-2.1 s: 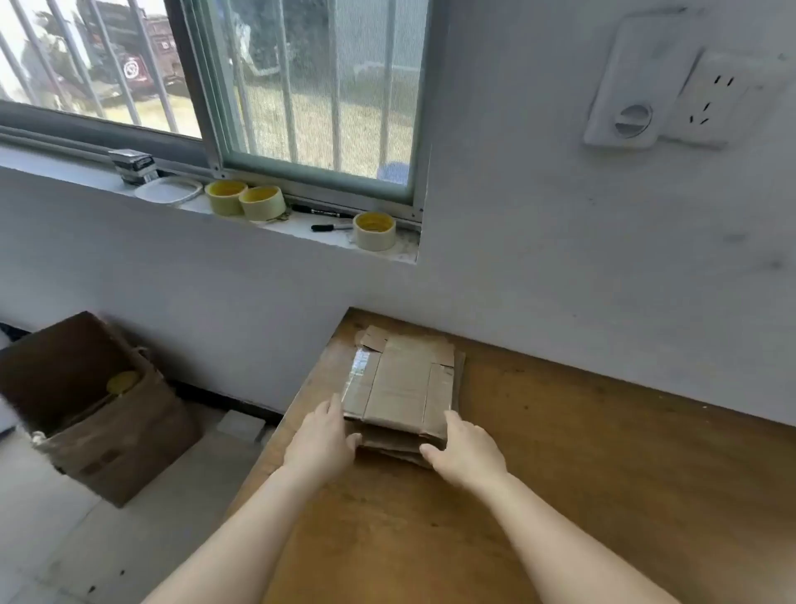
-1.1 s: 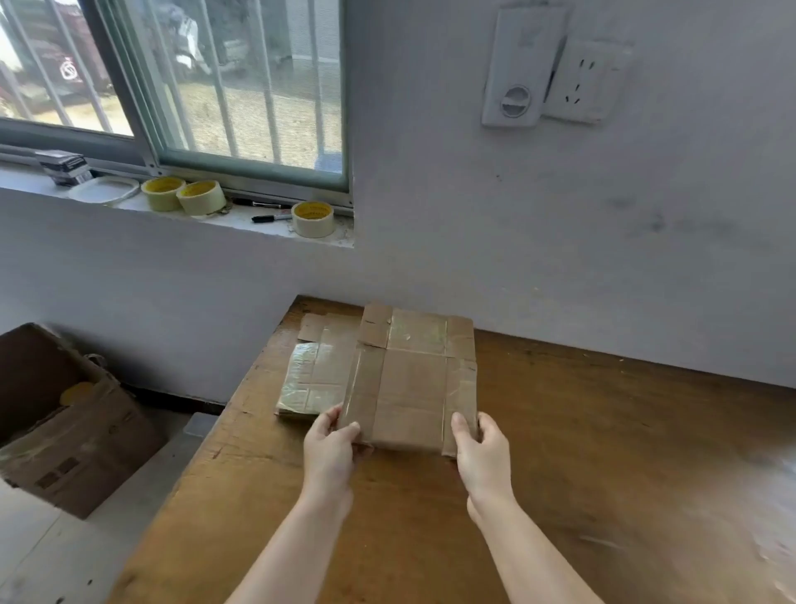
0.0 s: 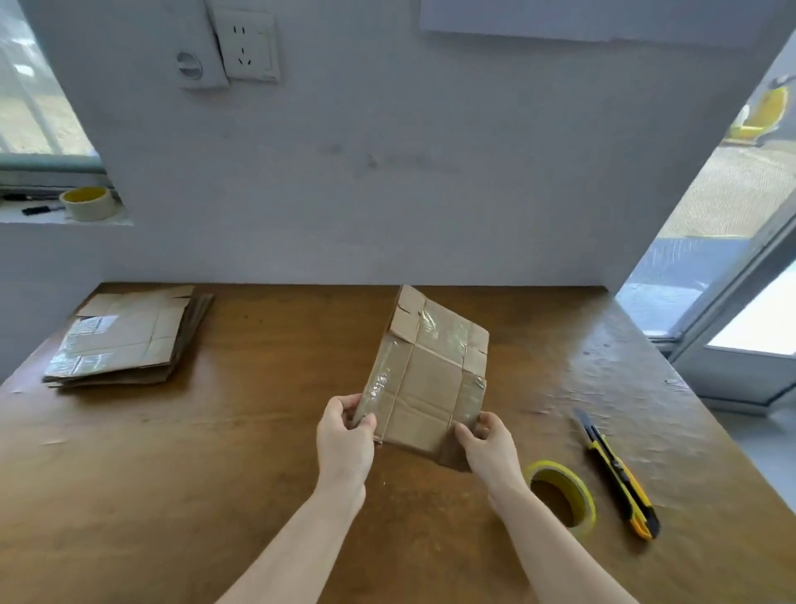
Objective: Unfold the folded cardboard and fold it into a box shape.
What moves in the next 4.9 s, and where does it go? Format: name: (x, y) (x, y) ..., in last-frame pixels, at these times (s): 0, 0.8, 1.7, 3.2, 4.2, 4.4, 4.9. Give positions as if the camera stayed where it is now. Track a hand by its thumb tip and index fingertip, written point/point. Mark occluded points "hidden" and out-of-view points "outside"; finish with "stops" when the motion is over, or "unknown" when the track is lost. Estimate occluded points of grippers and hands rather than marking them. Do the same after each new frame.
small brown cardboard box: (425, 377) (547, 395) (556, 388) (546, 390) (537, 395) (537, 396) (545, 398)
left hand: (368, 418)/(367, 399) (521, 376)/(493, 352) (555, 381)/(524, 364) (533, 379)/(513, 360) (522, 410)/(498, 384) (515, 415)/(498, 386) (517, 413)/(510, 392)
right hand: (455, 423)/(467, 415) (563, 353)/(568, 338) (572, 357)/(572, 348) (560, 366)/(548, 335) (538, 395)/(515, 358) (537, 396)/(511, 361) (533, 402)/(504, 368)

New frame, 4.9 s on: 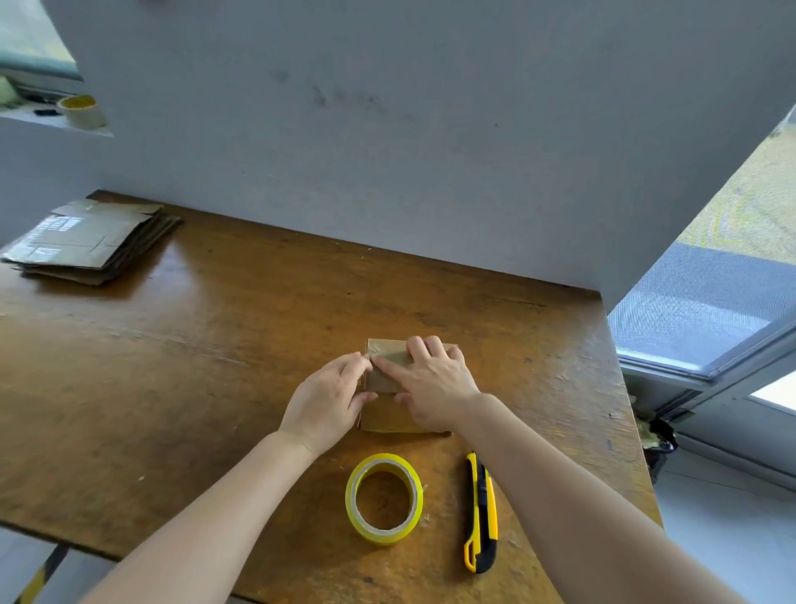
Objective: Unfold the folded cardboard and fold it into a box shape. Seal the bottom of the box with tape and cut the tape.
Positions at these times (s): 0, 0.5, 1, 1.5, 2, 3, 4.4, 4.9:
small brown cardboard box: (404, 389) (404, 387) (407, 390) (402, 394) (406, 400) (410, 411) (412, 428) (410, 427)
yellow packing tape roll: (384, 498) (389, 497) (359, 442) (376, 326) (395, 334) (408, 353) (400, 382) (392, 384)
left hand: (370, 396)/(366, 372) (434, 539)/(418, 473) (382, 415)/(382, 393) (337, 306)/(348, 313) (363, 317)/(360, 324) (368, 358)/(368, 365) (350, 385)/(355, 399) (362, 401)/(370, 405)
right hand: (392, 390)/(373, 346) (391, 385)/(372, 347) (390, 383)/(371, 351) (391, 381)/(376, 355) (405, 359)/(413, 302) (407, 359)/(407, 333) (368, 359)/(393, 367) (356, 359)/(383, 360)

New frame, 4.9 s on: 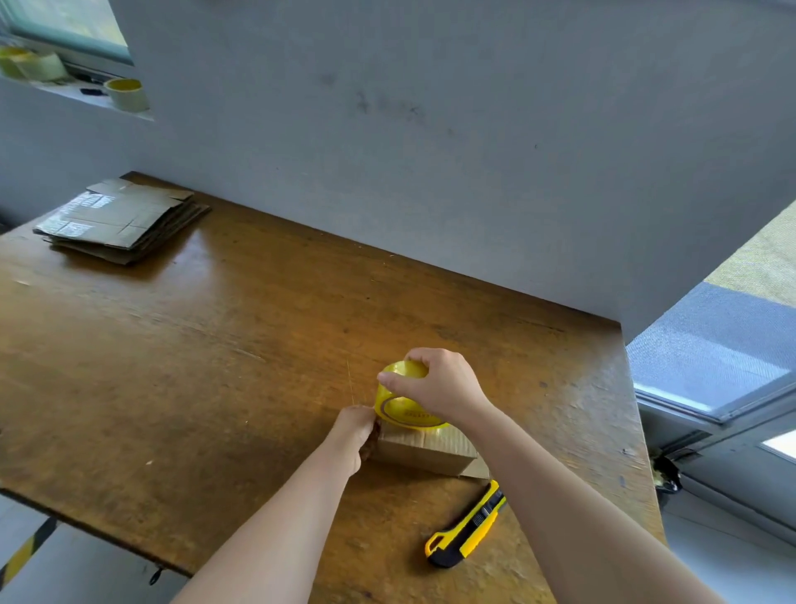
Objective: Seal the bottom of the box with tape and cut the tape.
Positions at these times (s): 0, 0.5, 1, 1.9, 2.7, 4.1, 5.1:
small brown cardboard box: (425, 442) (423, 441) (424, 439) (430, 437) (437, 428) (425, 416) (371, 379)
yellow packing tape roll: (412, 396) (413, 394) (414, 396) (445, 401) (498, 396) (501, 431) (412, 439)
left hand: (376, 410)/(383, 414) (379, 377)/(389, 376) (385, 395)/(395, 395) (393, 390)/(408, 390) (393, 388)/(397, 385) (408, 379)/(396, 361) (392, 374)/(388, 338)
right hand: (379, 367)/(404, 371) (380, 367)/(408, 382) (381, 371)/(404, 380) (416, 376)/(444, 395) (457, 374)/(496, 378) (471, 389)/(478, 401) (402, 417)/(399, 426)

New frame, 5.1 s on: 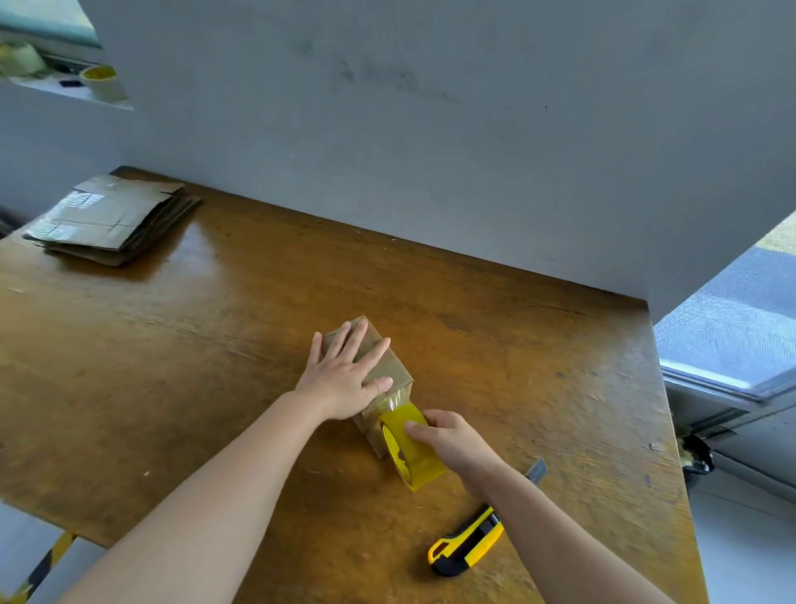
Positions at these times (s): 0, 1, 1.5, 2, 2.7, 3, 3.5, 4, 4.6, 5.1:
small brown cardboard box: (371, 377) (364, 367) (367, 366) (367, 366) (367, 366) (367, 366) (367, 366) (367, 366) (368, 362) (372, 360)
yellow packing tape roll: (413, 446) (400, 450) (402, 453) (399, 449) (380, 455) (373, 460) (365, 465) (359, 463) (344, 457) (341, 481)
yellow and black utility knife: (483, 526) (483, 526) (483, 526) (485, 526) (449, 436) (455, 431) (448, 424) (465, 446) (430, 473) (430, 473)
left hand: (390, 375)/(387, 334) (385, 382)/(369, 351) (392, 413)/(389, 411) (393, 409)/(389, 404) (380, 414)/(370, 407) (374, 417)/(364, 412) (374, 419)/(362, 410) (373, 420)/(363, 413) (346, 399)/(355, 401) (362, 420)/(366, 423)
right hand: (401, 422)/(399, 431) (377, 432)/(389, 427) (421, 430)/(422, 436) (462, 494)/(494, 472) (406, 418)/(430, 419) (399, 408)/(432, 418) (391, 402)/(427, 416) (409, 435)/(443, 441) (360, 404)/(375, 350) (366, 411)/(374, 378)

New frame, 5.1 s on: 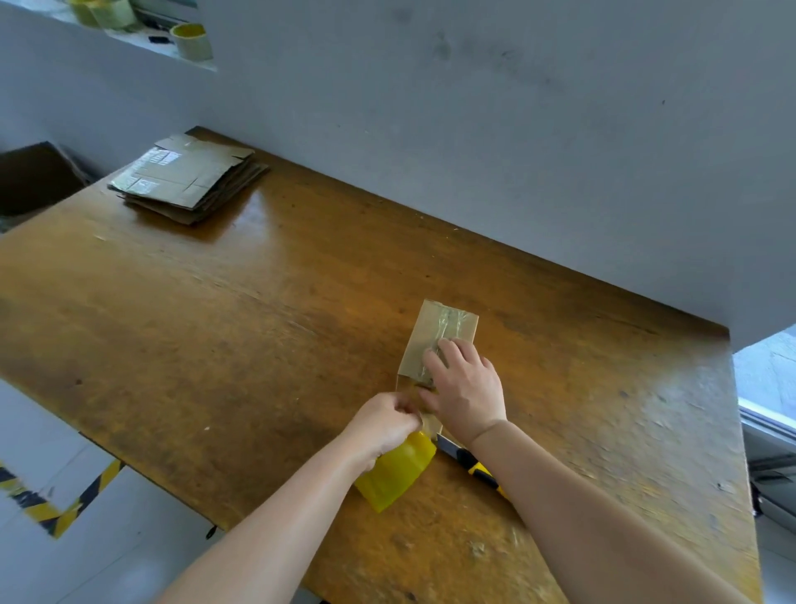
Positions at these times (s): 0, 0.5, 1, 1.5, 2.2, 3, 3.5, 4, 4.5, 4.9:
small brown cardboard box: (438, 352) (437, 358) (435, 359) (440, 356) (434, 356) (439, 335) (416, 327) (438, 333) (607, 344) (712, 344)
yellow packing tape roll: (396, 468) (385, 438) (356, 436) (357, 444) stops
left hand: (420, 411)/(425, 414) (404, 419)/(405, 423) (377, 490)/(401, 465) (424, 395)/(411, 329) (409, 383)/(420, 329) (424, 346)/(395, 340) (417, 339)/(400, 326) (409, 330)/(404, 313) (588, 348)/(577, 349) (719, 351)/(703, 353)
right hand: (422, 402)/(434, 370) (427, 389)/(427, 346) (437, 391)/(428, 340) (447, 396)/(439, 347) (448, 403)/(443, 348) (458, 335)/(469, 332) (417, 359)/(418, 349) (456, 354)/(469, 337) (657, 372)/(653, 368) (781, 373)/(770, 370)

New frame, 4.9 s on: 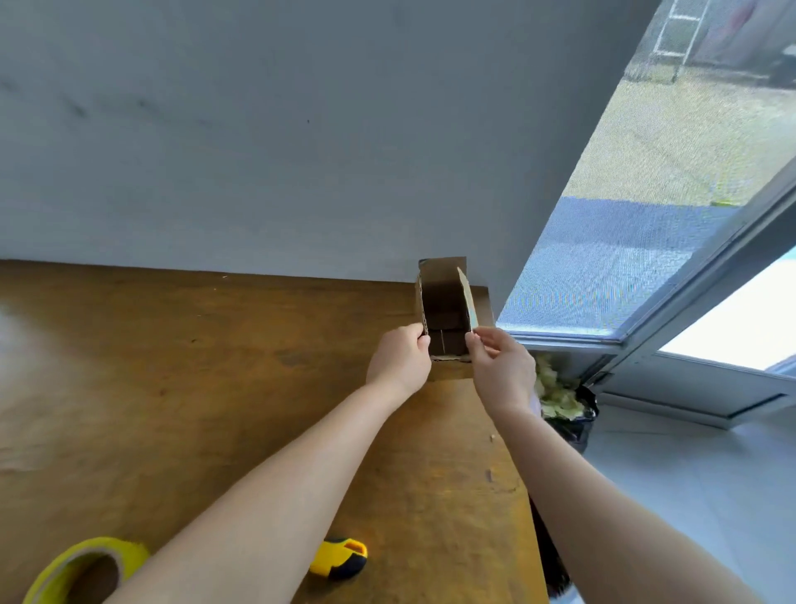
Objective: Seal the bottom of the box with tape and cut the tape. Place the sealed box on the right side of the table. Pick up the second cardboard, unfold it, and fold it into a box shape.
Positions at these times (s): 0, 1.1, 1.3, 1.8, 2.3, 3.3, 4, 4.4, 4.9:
small brown cardboard box: (445, 318) (467, 297) (468, 305) (468, 305) hidden hidden hidden hidden hidden
left hand: (424, 332)/(424, 335) (393, 336)/(381, 313) (314, 359)/(305, 329) outside outside outside outside outside outside
right hand: (474, 333)/(473, 331) (462, 327)/(481, 302) (411, 342)/(426, 306) (112, 452)/(119, 386) outside outside outside outside outside

